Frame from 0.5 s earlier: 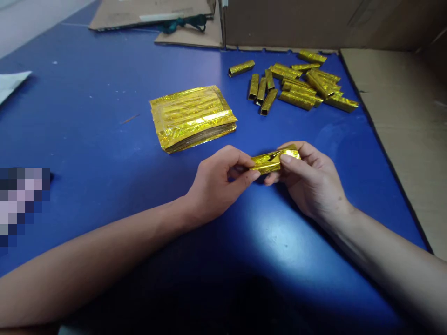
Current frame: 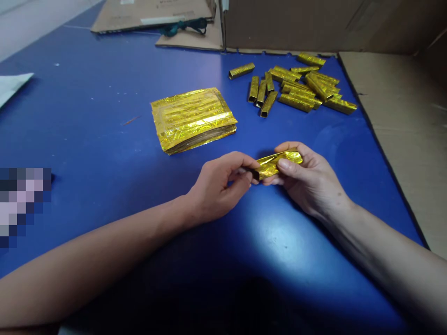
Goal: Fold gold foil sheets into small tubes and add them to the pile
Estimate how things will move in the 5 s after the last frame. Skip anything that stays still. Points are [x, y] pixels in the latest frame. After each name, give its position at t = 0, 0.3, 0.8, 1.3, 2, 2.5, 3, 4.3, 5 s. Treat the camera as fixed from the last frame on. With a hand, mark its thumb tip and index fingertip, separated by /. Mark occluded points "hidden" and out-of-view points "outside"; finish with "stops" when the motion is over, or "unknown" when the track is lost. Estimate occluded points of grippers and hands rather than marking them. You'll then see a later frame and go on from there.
gold foil tube: [278, 164] [273, 168] [271, 173] [267, 176] [266, 177] [265, 178] [265, 178] [263, 182] [262, 185]
left hand: [255, 177]/[259, 172] [250, 177]/[254, 176] [250, 180]/[257, 183] [251, 182]/[254, 185] [253, 182]/[256, 184] [252, 183]/[265, 169] [253, 183]/[253, 184] [253, 180]/[256, 183] [250, 180]/[259, 178]
right hand: [276, 162]/[281, 151] [270, 174]/[277, 145] [268, 184]/[261, 177] [270, 185]/[263, 180] [272, 182]/[263, 177] [270, 180]/[263, 179] [273, 179]/[266, 178] [269, 182]/[259, 178] [265, 187]/[258, 182]

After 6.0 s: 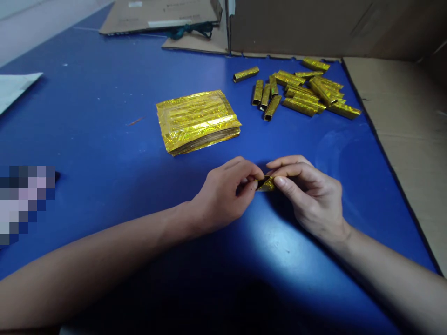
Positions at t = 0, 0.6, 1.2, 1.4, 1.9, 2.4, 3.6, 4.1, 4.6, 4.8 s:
right hand: [276, 179]/[273, 179] [275, 178]/[271, 180] [274, 179]/[268, 181] [274, 179]/[269, 180] [272, 183]/[266, 186] [270, 186]/[264, 183] [273, 181]/[266, 178] [269, 184]/[262, 181] [267, 186]/[266, 186] [269, 185]/[268, 185]

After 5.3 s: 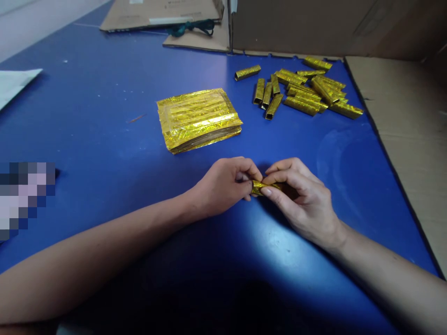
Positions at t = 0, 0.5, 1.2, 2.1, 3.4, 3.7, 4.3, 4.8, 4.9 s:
gold foil tube: [266, 189] [267, 188] [268, 188] [269, 191] [266, 187] [265, 190] [265, 188] [271, 180] [270, 180]
left hand: [255, 187]/[262, 186] [259, 186]/[260, 182] [261, 186]/[262, 185] [257, 190]/[256, 190] [258, 181]/[261, 187] [261, 181]/[258, 188] [259, 180]/[262, 181] [271, 182]/[264, 175] [270, 182]/[264, 173]

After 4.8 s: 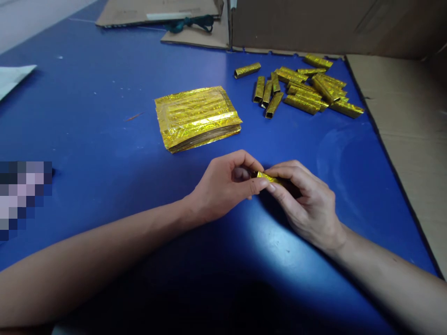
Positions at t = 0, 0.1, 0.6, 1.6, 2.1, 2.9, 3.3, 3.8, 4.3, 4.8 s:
gold foil tube: [271, 181] [270, 180] [268, 179] [271, 179] [268, 177] [260, 176] [262, 182] [261, 179] [260, 172] [262, 170]
left hand: [271, 182]/[264, 175] [270, 182]/[264, 173] [269, 187]/[266, 165] [263, 180]/[264, 171] [263, 172]/[261, 170] [263, 174]/[265, 171] [264, 179]/[266, 173] [262, 180]/[265, 178] [258, 166]/[258, 166] [256, 174]/[260, 165]
right hand: [267, 186]/[262, 179] [268, 186]/[261, 179] [272, 184]/[259, 174] [266, 186]/[262, 177] [269, 184]/[261, 174] [275, 175]/[270, 170] [275, 177]/[269, 176] [271, 179]/[267, 176] [274, 174]/[277, 169] [274, 172]/[274, 163]

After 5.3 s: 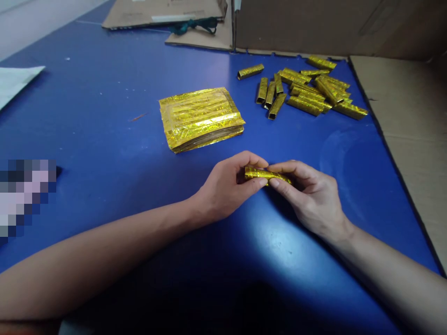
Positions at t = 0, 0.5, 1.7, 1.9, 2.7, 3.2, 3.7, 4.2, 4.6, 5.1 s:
gold foil tube: [268, 176] [269, 176] [265, 173] [266, 172] [269, 173] [266, 167] [260, 161] [270, 166] [271, 163] [274, 161]
left hand: [265, 181]/[268, 172] [266, 179]/[268, 169] [260, 162]/[256, 164] [258, 158]/[262, 160] [251, 172]/[264, 162] [253, 167]/[260, 162] [246, 157]/[254, 155] [252, 161]/[257, 158] [258, 161]/[252, 165] [263, 165]/[264, 169]
right hand: [271, 183]/[268, 172] [269, 185]/[266, 169] [280, 175]/[273, 164] [278, 174]/[273, 169] [285, 171]/[279, 170] [289, 168]/[281, 165] [282, 171]/[284, 161] [285, 168]/[289, 162] [286, 167]/[297, 160] [288, 167]/[290, 169]

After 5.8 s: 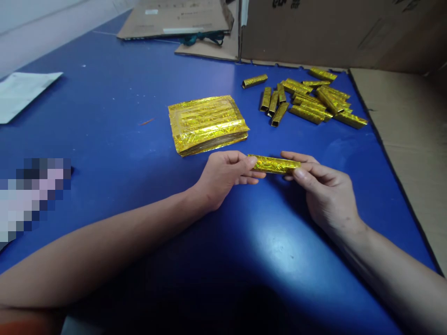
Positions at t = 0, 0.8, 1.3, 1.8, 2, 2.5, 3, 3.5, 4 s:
gold foil tube: [275, 165] [276, 168] [274, 171] [273, 171] [274, 173] [275, 172] [274, 173] [274, 177] [270, 180]
left hand: [258, 159]/[255, 169] [261, 165]/[253, 168] [262, 168]/[261, 163] [260, 172]/[263, 165] [260, 173]/[265, 169] [262, 169]/[264, 167] [263, 168]/[262, 166] [266, 175]/[269, 172] [268, 179]/[269, 178]
right hand: [292, 172]/[288, 174] [291, 171]/[295, 161] [289, 171]/[289, 161] [286, 176]/[287, 165] [286, 175]/[286, 166] [284, 177]/[285, 164] [287, 176]/[286, 166] [284, 179]/[280, 170] [282, 180]/[279, 175]

